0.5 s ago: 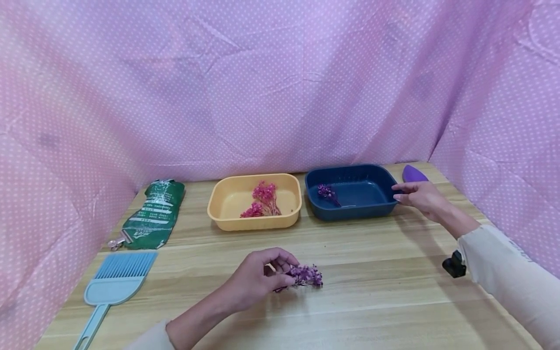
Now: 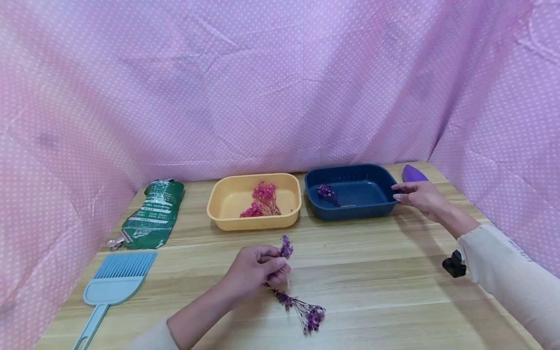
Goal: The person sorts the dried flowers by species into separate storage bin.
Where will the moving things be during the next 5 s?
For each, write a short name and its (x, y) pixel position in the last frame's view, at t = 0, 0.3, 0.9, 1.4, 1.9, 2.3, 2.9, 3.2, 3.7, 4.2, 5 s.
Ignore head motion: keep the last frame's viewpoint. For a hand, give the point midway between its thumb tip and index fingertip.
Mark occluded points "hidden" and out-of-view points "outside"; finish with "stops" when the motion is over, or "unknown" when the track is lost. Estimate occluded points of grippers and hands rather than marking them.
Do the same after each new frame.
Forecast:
small purple dried flower sprig: (286, 250) (288, 239) (303, 205) (311, 192) (322, 189) (325, 195) stops
large purple dried flower sprig: (301, 308) (301, 308) (301, 308) (301, 308) (301, 308) (301, 308) (301, 308) (301, 308) (301, 308) (303, 310) (311, 291)
left hand: (285, 265) (289, 252) (303, 216) (312, 202) (314, 188) (313, 183) (308, 222) (288, 246) (283, 274) (284, 304) (287, 299)

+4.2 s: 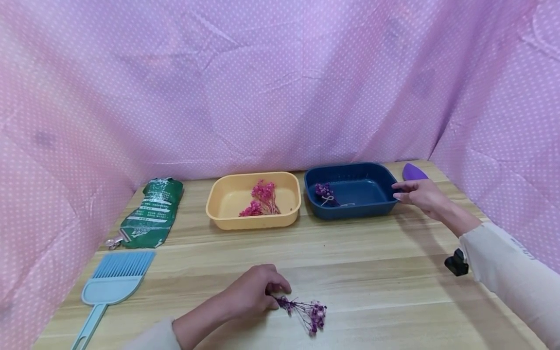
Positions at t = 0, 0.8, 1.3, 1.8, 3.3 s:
large purple dried flower sprig: (302, 310) (310, 291) (310, 276) (310, 255) (326, 184)
left hand: (283, 304) (286, 299) (288, 291) (295, 278) (330, 193)

